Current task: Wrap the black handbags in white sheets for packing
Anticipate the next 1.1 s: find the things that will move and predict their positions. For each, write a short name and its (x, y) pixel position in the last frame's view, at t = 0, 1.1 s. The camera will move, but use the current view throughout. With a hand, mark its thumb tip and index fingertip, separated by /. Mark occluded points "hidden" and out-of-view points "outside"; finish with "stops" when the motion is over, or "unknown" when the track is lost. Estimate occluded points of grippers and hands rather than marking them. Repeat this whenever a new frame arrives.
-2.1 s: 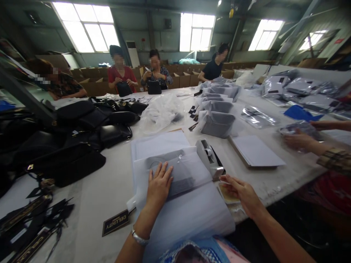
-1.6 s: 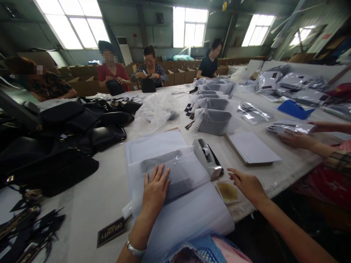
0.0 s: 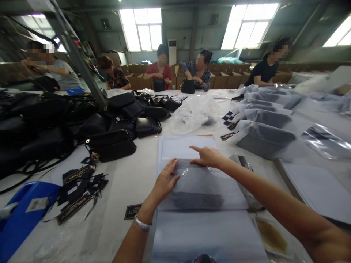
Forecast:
left hand: (177, 175)/(178, 160) (180, 184)/(182, 170)
right hand: (192, 161)/(191, 146) (206, 207)/(197, 183)

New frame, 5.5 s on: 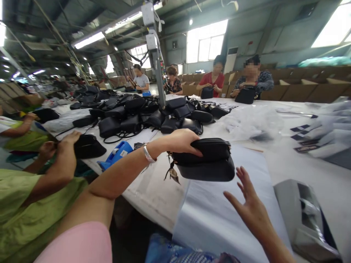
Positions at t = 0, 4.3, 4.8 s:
black handbag with gold charm: (204, 159) hidden (221, 182)
left hand: (202, 156)/(197, 149) (168, 179)/(169, 172) (203, 194)/(195, 172)

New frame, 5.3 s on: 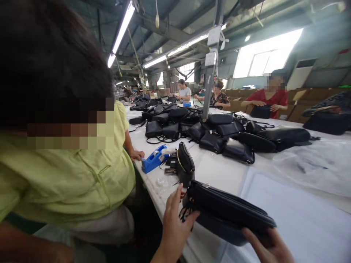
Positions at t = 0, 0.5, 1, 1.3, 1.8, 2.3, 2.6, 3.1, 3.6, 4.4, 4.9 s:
black handbag with gold charm: (229, 214) (204, 219) (200, 220) (187, 192) (188, 158) stops
black handbag with gold zipper: (185, 164) (185, 164) (190, 164) (237, 156) (347, 253) outside outside outside outside outside outside
white wrapping sheet: (296, 223) (296, 223) (296, 223) (296, 223) (296, 223) (296, 223) (296, 223) (296, 223) (320, 237) (305, 230) (339, 252)
left hand: (193, 210)/(182, 187) (186, 217)/(180, 195) (183, 216)/(179, 205) (176, 188)/(172, 186) (192, 159)/(179, 148) (267, 247)/(284, 213) (238, 226)/(257, 223) (286, 198)/(286, 190) (297, 184)/(295, 184) (283, 187)/(283, 185) (297, 194)/(298, 195)

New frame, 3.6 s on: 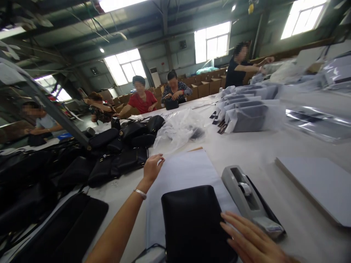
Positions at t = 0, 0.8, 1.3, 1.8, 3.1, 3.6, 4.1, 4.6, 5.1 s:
black handbag with gold zipper: (197, 225) (198, 224) (198, 228) (198, 228) (194, 213) (193, 214) (194, 221) (192, 212) (192, 212)
white wrapping sheet: (186, 183) (181, 181) (177, 199) outside outside outside outside outside outside
left hand: (163, 161)/(164, 162) (166, 165)/(165, 163) (159, 176)/(162, 174) (162, 235)/(167, 222) (191, 261)/(197, 245) outside/(196, 244) outside/(196, 243) outside (177, 260)/(186, 253)
right hand: (235, 233)/(222, 220) (215, 204)/(206, 194) (193, 170)/(182, 155) (206, 219)/(196, 220) outside outside outside outside/(215, 261) (224, 241)/(213, 239)

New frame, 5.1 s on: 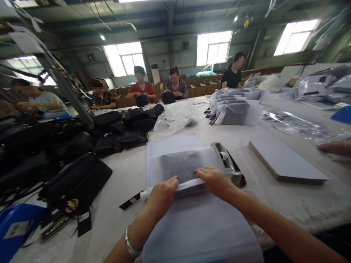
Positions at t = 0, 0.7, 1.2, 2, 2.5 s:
piece of clear tape: hidden hidden hidden (231, 166) (238, 185)
left hand: (172, 190)/(178, 187) (174, 174)/(173, 174) (185, 182)/(190, 175) (187, 180)/(187, 170) unknown
right hand: (205, 180)/(197, 180) (197, 173)/(198, 172) (199, 165)/(199, 164) (233, 166)/(232, 167) (243, 184)/(241, 184)

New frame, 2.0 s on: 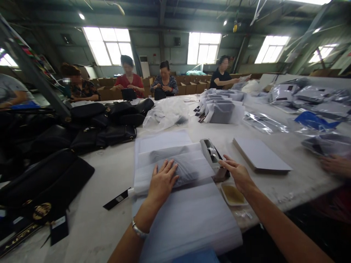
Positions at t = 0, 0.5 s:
piece of clear tape: (218, 161) (224, 178)
right hand: (220, 161)/(219, 162) (228, 177)/(226, 177)

